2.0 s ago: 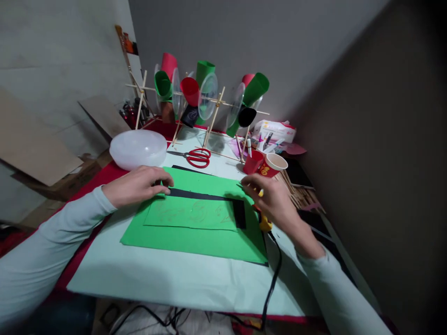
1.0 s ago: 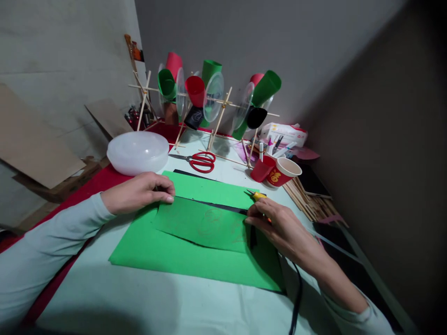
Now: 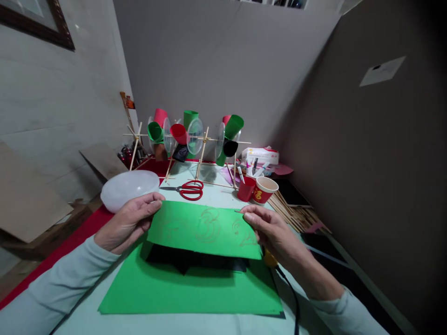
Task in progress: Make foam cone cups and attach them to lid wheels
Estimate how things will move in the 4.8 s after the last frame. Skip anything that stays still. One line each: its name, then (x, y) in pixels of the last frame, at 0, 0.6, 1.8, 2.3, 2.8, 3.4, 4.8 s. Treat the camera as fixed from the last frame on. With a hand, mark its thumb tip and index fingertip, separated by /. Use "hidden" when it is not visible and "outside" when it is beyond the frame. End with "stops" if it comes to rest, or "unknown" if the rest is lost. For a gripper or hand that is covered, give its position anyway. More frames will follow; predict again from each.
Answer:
green foam strip with pen marks: (204, 231) (197, 263) (226, 274) (227, 259) (230, 251) (227, 258) (228, 256)
left hand: (165, 202)/(162, 204) (182, 215)/(178, 217) (234, 245)/(238, 212) (229, 238)/(227, 217) (215, 223)/(215, 229) (213, 223)/(213, 237) (210, 223)/(212, 234)
right hand: (243, 212)/(241, 217) (235, 227)/(231, 229) (235, 239)/(233, 234) (237, 231)/(240, 225) (245, 225)/(247, 220) (240, 227)/(241, 228) (243, 228)/(248, 220)

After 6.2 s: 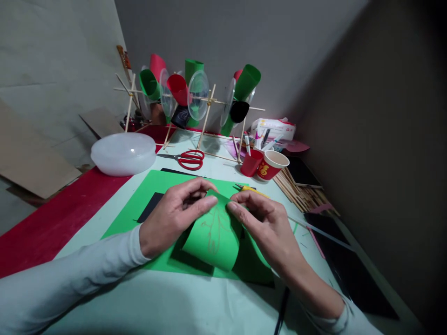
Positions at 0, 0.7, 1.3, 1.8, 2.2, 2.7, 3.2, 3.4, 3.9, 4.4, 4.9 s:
green foam strip with pen marks: (214, 233) (227, 206) (230, 210) (224, 219) (209, 238) (220, 218) (226, 211) (229, 207) (231, 208) (229, 207) (227, 207)
left hand: (219, 200)/(215, 199) (226, 207)/(214, 202) (224, 203)/(208, 218) (222, 201)/(206, 212) (214, 196)/(210, 207) (229, 223)/(228, 213) (229, 219)/(217, 211) (226, 211)/(215, 201) (229, 214)/(225, 194) (229, 221)/(222, 216) (226, 221)/(224, 219)
right hand: (229, 202)/(229, 209) (250, 184)/(250, 194) (250, 184)/(247, 193) (241, 192)/(240, 202) (225, 208)/(224, 218) (237, 193)/(238, 203) (243, 187)/(244, 195) stops

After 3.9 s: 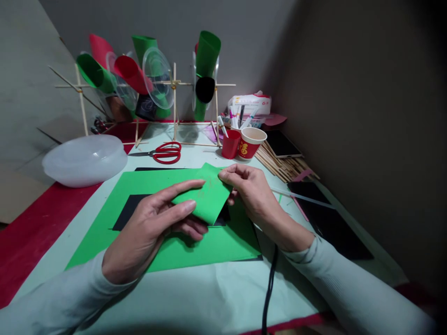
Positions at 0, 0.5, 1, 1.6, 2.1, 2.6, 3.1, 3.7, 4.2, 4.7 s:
green foam strip with pen marks: (207, 195) (206, 193) (203, 194) (185, 230) (176, 227) (144, 222) (146, 221) (117, 219) (115, 224) (124, 232)
red-handled scissors: (159, 154) (159, 154) (159, 154) (159, 154) (159, 154) (159, 154) (157, 152) (213, 185) (215, 214) (205, 215)
left hand: (201, 201)/(201, 181) (206, 208)/(202, 204) (203, 209)/(203, 206) (196, 199)/(188, 183) (187, 197)/(183, 205) (152, 186)/(154, 198) (152, 187)/(140, 202) (123, 178)/(135, 186) (125, 184)/(127, 197) (134, 193)/(135, 205)
right hand: (218, 173)/(222, 178) (221, 172)/(223, 177) (217, 171)/(220, 179) (198, 196)/(196, 202) (205, 181)/(205, 196) (170, 159)/(168, 154) (162, 155)/(163, 147) (194, 203)/(198, 185) (198, 245)/(201, 212) (190, 258)/(200, 225)

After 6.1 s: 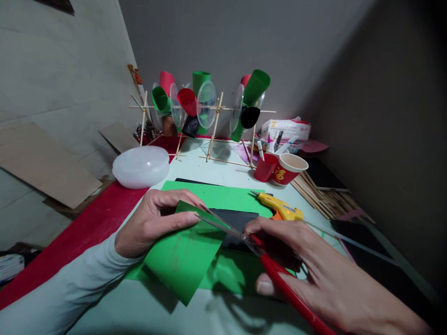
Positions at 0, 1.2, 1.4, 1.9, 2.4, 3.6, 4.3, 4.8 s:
green foam strip with pen marks: (186, 256) (187, 256) (188, 259) (191, 262) (192, 264) (193, 271) stops
red-handled scissors: (257, 248) (257, 247) (257, 249) (255, 249) (255, 251) (248, 252) stops
left hand: (203, 215)/(206, 216) (206, 217)/(207, 219) (206, 219)/(208, 222) (207, 222)/(208, 225) (210, 224)/(213, 226) (215, 233)/(215, 232) (216, 238)/(215, 238) (215, 238)/(213, 241)
right hand: (252, 274)/(254, 260) (246, 262)/(243, 252) (244, 263)/(241, 252) (244, 259)/(242, 254) (244, 257)/(247, 266) (240, 257)/(244, 266) (246, 258)/(250, 268) (236, 263)/(248, 267)

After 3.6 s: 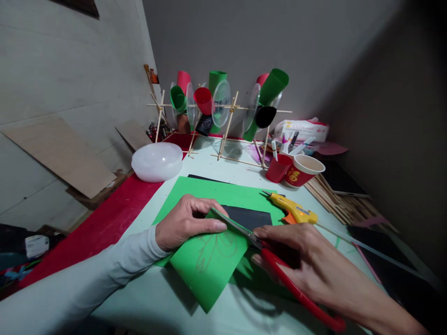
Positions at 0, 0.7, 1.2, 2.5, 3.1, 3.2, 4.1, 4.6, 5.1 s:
green foam strip with pen marks: (209, 261) (209, 264) (208, 263) (189, 212) (203, 220) (205, 219) (219, 225) (225, 236) (231, 232)
red-handled scissors: (263, 248) (262, 248) (260, 249) (250, 217) (254, 220) stops
left hand: (230, 227)/(229, 226) (231, 232)/(229, 232) (230, 232)/(227, 234) (199, 187)/(194, 185) (215, 200)/(215, 200) (215, 199)/(214, 200) (227, 201)/(223, 203) (230, 203)/(225, 206) (228, 203)/(215, 200)
right hand: (253, 252)/(257, 261) (259, 253)/(262, 263) (249, 257)/(260, 263) (255, 225)/(254, 215) (210, 283)/(209, 237) (206, 333)/(193, 278) (240, 227)/(239, 224) (245, 219)/(254, 234) (251, 214)/(259, 225)

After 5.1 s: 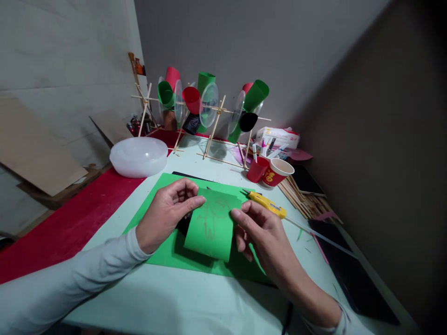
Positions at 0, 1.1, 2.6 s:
green foam strip with pen marks: (212, 224) (228, 210) (221, 211)
left hand: (211, 198)/(198, 195) (210, 219)/(205, 227) (211, 208)/(195, 218)
right hand: (231, 207)/(237, 218) (247, 208)/(252, 199) (241, 209)/(249, 207)

